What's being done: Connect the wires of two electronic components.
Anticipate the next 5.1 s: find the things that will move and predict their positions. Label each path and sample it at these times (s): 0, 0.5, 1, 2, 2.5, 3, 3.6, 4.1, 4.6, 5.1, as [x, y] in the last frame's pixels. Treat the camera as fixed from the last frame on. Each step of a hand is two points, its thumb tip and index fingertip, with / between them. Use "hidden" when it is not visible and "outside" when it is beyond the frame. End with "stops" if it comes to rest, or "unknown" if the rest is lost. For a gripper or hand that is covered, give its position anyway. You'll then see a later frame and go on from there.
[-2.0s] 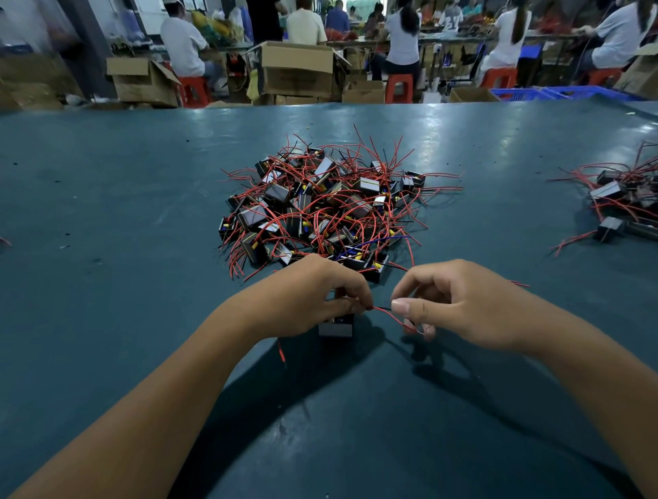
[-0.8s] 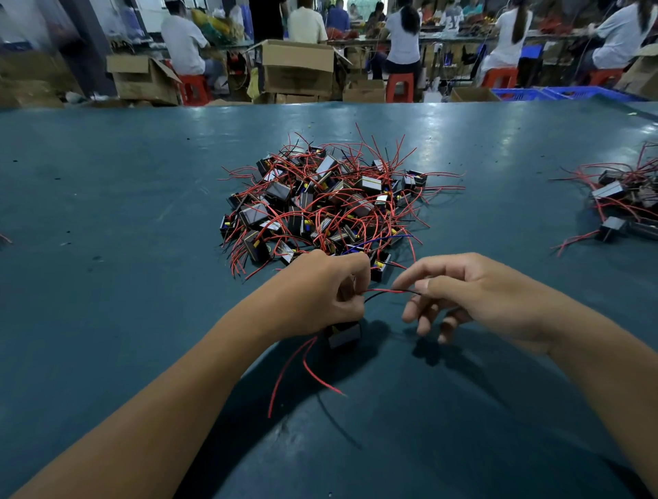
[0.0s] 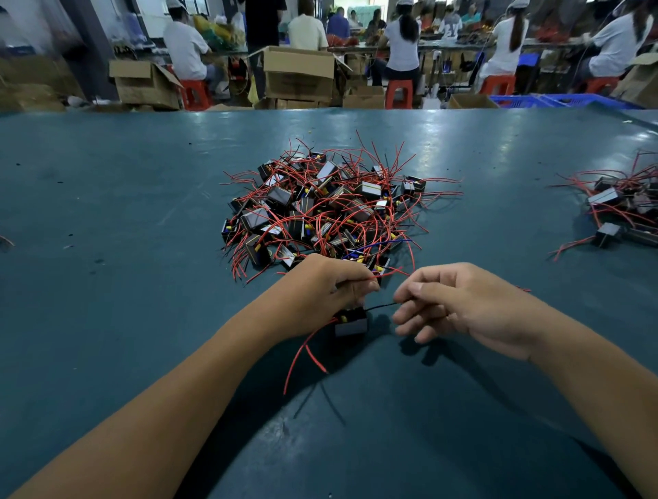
small black electronic module with red and black wires: [351, 323] hidden hidden [310, 321] [313, 315] [315, 318] [311, 314] [314, 311] [308, 311] [305, 313]
small black electronic module with red and black wires: hidden hidden hidden hidden [438, 292] [438, 292] [438, 292] [438, 292] [445, 294] [446, 311]
left hand: [372, 283]/[368, 289] [378, 285]/[358, 290] [381, 300]/[374, 299] [367, 301]/[356, 299] [367, 280]/[364, 277] [364, 289]/[364, 293] [353, 280]/[353, 284] [355, 265]/[355, 268] [365, 309]/[365, 302] [313, 225]/[325, 214]
right hand: [407, 287]/[400, 304] [389, 307]/[401, 317] [406, 306]/[420, 308] [421, 297]/[405, 291] [421, 295]/[394, 281] [413, 290]/[399, 278] [423, 268]/[428, 273] [450, 238]/[441, 233] [422, 300]/[415, 272] [426, 317]/[420, 298]

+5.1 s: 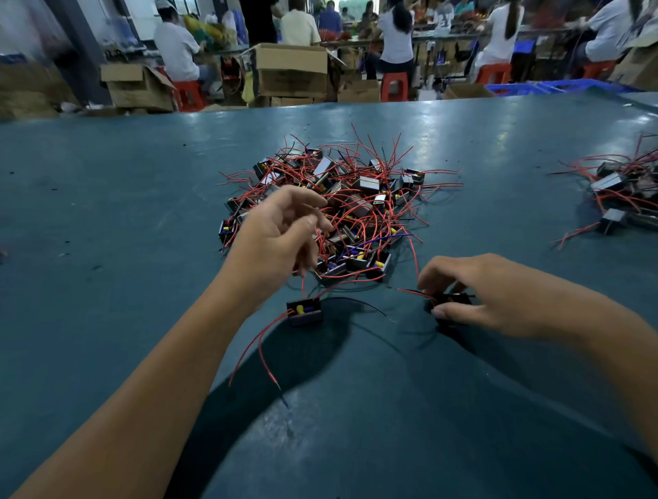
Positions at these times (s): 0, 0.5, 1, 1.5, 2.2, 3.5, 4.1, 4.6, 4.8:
small black electronic module with red and black wires: [304, 312] [304, 312] hidden hidden hidden [321, 318] [320, 313] stops
left hand: [310, 222]/[321, 211] [351, 244]/[355, 245] [398, 287]/[390, 289] [396, 288]/[394, 282] [390, 304]/[384, 299] [376, 275]/[384, 259] [365, 277]/[375, 266] [381, 277]/[381, 275] [381, 280]/[381, 276]
right hand: [429, 312]/[422, 293] [451, 275]/[432, 278] [435, 316]/[431, 288] [433, 318]/[431, 292] [431, 311]/[432, 289] [397, 279]/[395, 294] [397, 276]/[402, 281] [397, 277]/[403, 281] [402, 284]/[407, 285]

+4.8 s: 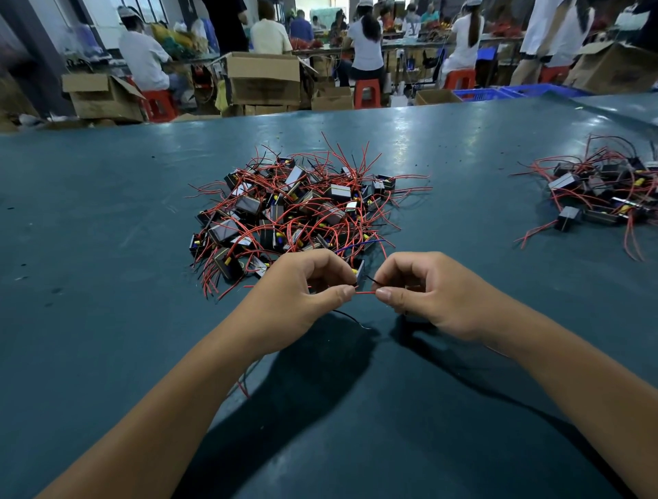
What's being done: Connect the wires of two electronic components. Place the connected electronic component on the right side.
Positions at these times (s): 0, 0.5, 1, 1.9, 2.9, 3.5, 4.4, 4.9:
small black electronic module with red and black wires: [291, 327] [290, 329] [289, 330] [285, 329] [275, 329] stops
small black electronic module with red and black wires: [417, 314] [425, 319] [432, 320] [433, 320] [420, 323] [429, 310] [416, 309] [426, 306]
left hand: [353, 289]/[353, 285] [349, 294]/[357, 288] [336, 286]/[349, 282] [339, 281]/[342, 278] [314, 249]/[328, 244] [311, 316]/[313, 300] [347, 312]/[338, 322] [345, 305]/[331, 316]
right hand: [374, 292]/[378, 293] [379, 300]/[386, 301] [389, 295]/[393, 297] [384, 282]/[386, 286] [382, 314]/[389, 313] [395, 267]/[403, 282] [357, 291]/[360, 290] [404, 248]/[406, 249]

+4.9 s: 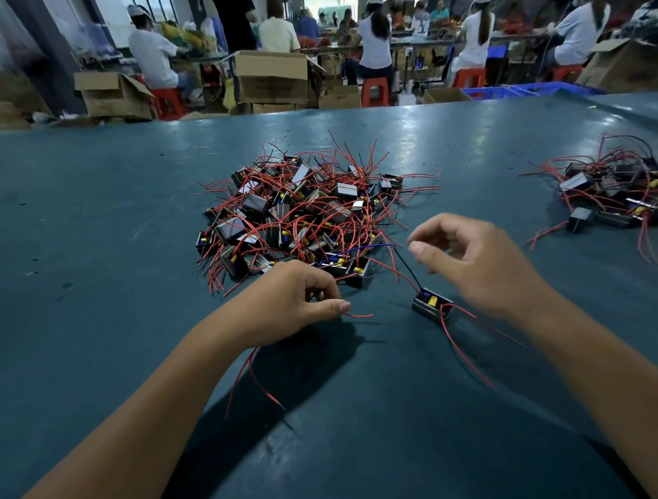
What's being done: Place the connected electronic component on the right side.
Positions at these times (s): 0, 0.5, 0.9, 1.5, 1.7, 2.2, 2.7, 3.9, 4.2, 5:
small black electronic module with red and black wires: [283, 327] [290, 324] [290, 325] [289, 328] [293, 337] [295, 343] [294, 343] [312, 334] [311, 339] [306, 342]
small black electronic module with red and black wires: [432, 305] [440, 314] [444, 321] [435, 320] [430, 318] [421, 317] [419, 327] [430, 325] [428, 328] hidden
left hand: [351, 302]/[337, 314] [346, 293]/[328, 310] [346, 301]/[330, 313] [349, 312]/[334, 315] [349, 299]/[331, 312] [357, 286]/[348, 295] [361, 292]/[355, 290] [360, 274]/[360, 291] [360, 279]/[365, 297] [364, 280]/[368, 298]
right hand: [410, 247]/[412, 248] [424, 297]/[417, 296] [427, 297]/[421, 298] [400, 296]/[399, 298] [396, 291]/[398, 295] [379, 288]/[384, 294] [372, 288]/[375, 298] [379, 280]/[377, 288] [377, 279]/[375, 285] [373, 277]/[372, 279]

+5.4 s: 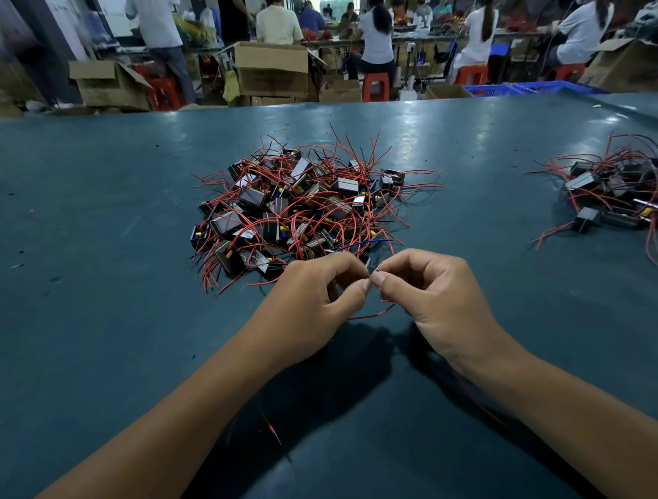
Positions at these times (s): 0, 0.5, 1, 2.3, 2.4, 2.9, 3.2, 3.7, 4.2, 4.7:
left hand: [367, 282]/[371, 286] [362, 274]/[364, 271] [365, 282]/[356, 278] [366, 279]/[358, 300] [359, 280]/[344, 310] [344, 292]/[362, 299] [360, 290]/[364, 284] [372, 286]/[362, 289] [370, 283]/[362, 301] [349, 288]/[364, 287]
right hand: [372, 275]/[374, 281] [368, 281]/[372, 286] [366, 292]/[368, 297] [369, 294]/[373, 300] [368, 294]/[372, 304] [373, 289]/[378, 299] [375, 295]/[375, 300] [375, 293]/[375, 297] [374, 294]/[372, 298] [375, 293]/[380, 302]

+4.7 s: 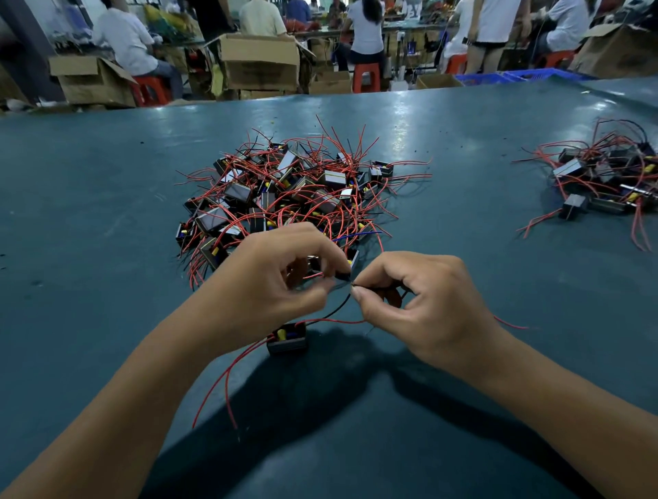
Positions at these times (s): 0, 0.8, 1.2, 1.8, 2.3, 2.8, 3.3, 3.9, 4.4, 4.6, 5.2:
small black electronic module with red and black wires: [287, 339] [285, 344] [286, 344] [285, 340] [287, 337] [295, 329] [287, 328] [288, 337] [275, 336] [273, 330] [285, 335]
left hand: [329, 282]/[344, 280] [337, 286]/[342, 282] [345, 293]/[338, 294] [348, 296]/[325, 314] [342, 280]/[342, 280] [342, 280]/[358, 271] [342, 279]/[338, 282] [365, 302]/[359, 298] [337, 299]/[333, 303] [331, 286]/[323, 296] [342, 277]/[336, 287]
right hand: [355, 286]/[360, 294] [350, 296]/[351, 303] [350, 297]/[355, 304] [347, 295]/[356, 302] [352, 287]/[362, 298] [356, 275]/[361, 283] [353, 266]/[360, 276] [375, 252]/[393, 245] [370, 280]/[354, 274] [369, 303]/[356, 284] [356, 269]/[357, 275]

